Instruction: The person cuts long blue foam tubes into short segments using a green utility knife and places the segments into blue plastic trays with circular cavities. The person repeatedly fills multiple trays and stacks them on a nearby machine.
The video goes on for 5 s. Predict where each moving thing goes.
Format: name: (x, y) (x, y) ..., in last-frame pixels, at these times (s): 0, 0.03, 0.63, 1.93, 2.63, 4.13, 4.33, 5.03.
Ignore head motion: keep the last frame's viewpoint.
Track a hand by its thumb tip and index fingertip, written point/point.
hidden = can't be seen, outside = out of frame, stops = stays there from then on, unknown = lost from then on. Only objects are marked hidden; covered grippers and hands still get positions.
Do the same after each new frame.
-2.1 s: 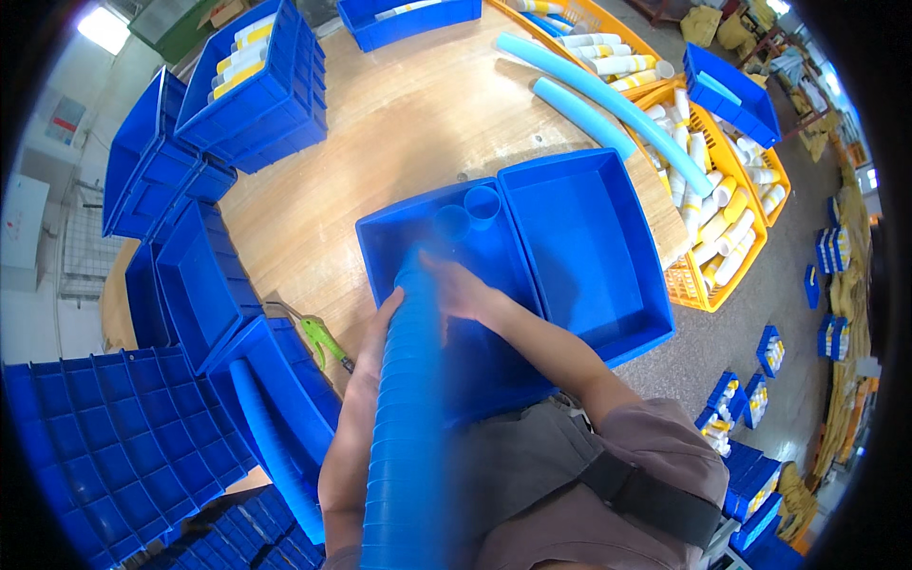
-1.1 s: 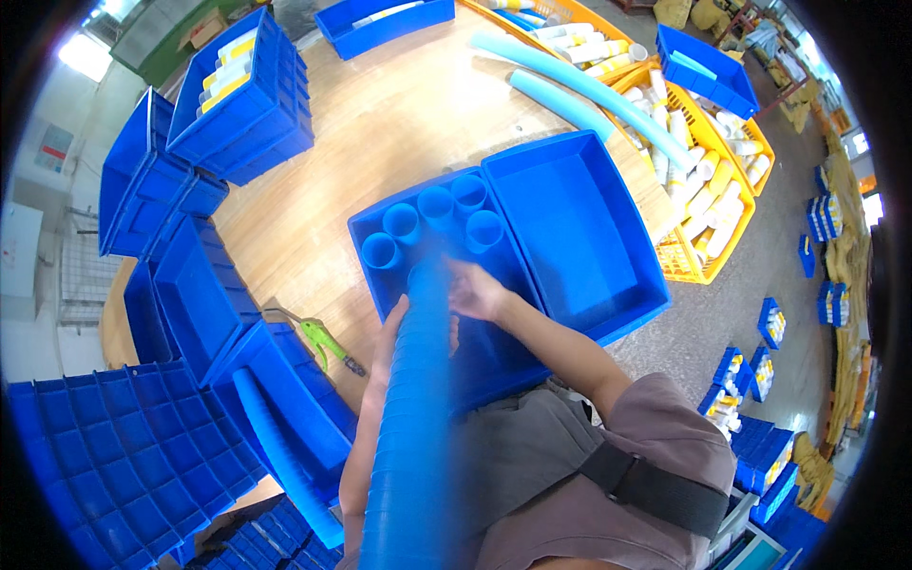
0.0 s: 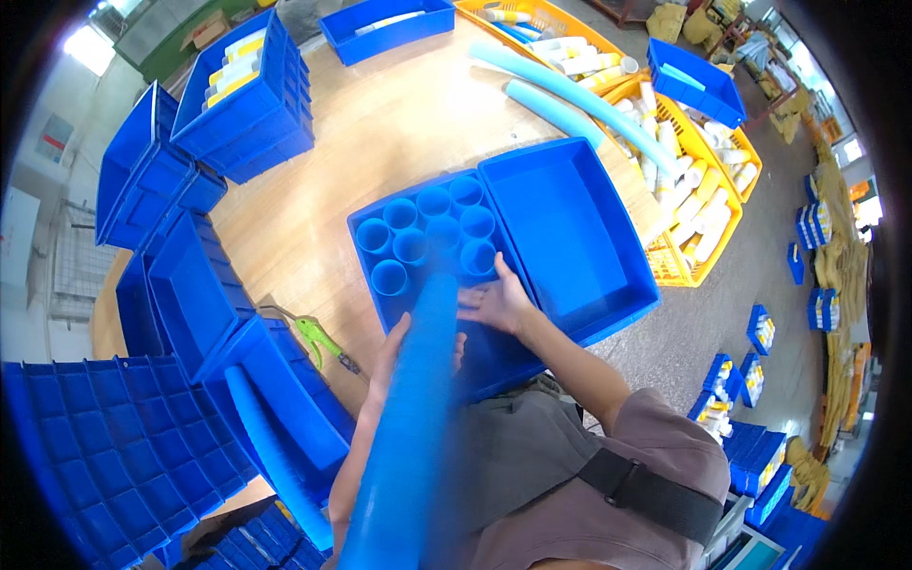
stack of nested blue cups: (413, 413) (409, 415) (391, 423) (471, 452) (457, 481) (437, 466) (450, 462) (462, 459)
left hand: (408, 316)/(447, 325) (409, 316)/(448, 325) (381, 347)/(425, 355) (437, 397)/(476, 395) (426, 449)/(462, 435) (403, 461)/(447, 449) (420, 451)/(457, 443) (447, 446)/(466, 432)
right hand: (484, 258)/(454, 286) (487, 263)/(455, 294) (438, 287)/(411, 300) (467, 314)/(445, 328) (427, 344)/(412, 368) (428, 360)/(412, 383) (471, 432)/(445, 414) (480, 388)/(465, 354)

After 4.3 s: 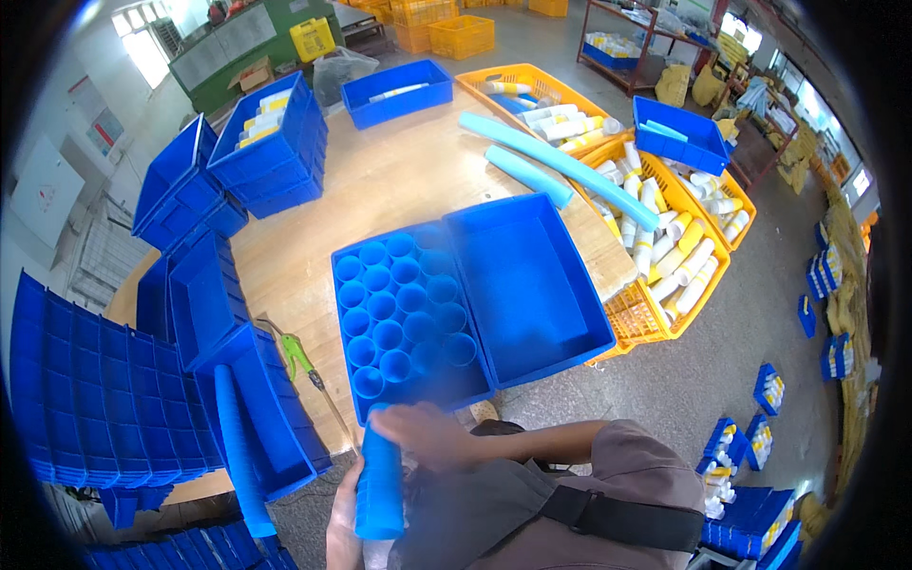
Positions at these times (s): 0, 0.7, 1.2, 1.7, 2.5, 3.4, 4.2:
stack of nested blue cups: (380, 473) (388, 468) (361, 475) (364, 481) (409, 480) (471, 260) (459, 259)
blue plastic tray: (408, 316) (408, 316) (408, 316) (408, 316) (418, 319) (395, 332) (395, 332)
blue plastic cup: hidden hidden (397, 381) (399, 389) (402, 402) stops
left hand: (353, 455)/(394, 461) (371, 449)/(400, 448) (336, 478)/(379, 473) (347, 489)/(369, 478) (386, 487)/(386, 469) (459, 272)/(450, 266) (444, 258)/(443, 246)
right hand: (406, 450)/(380, 424) (422, 413)/(409, 377) (395, 393)/(402, 343) (377, 434)/(345, 416) (468, 299)/(487, 280) (511, 241)/(489, 253) (495, 247)/(482, 261)

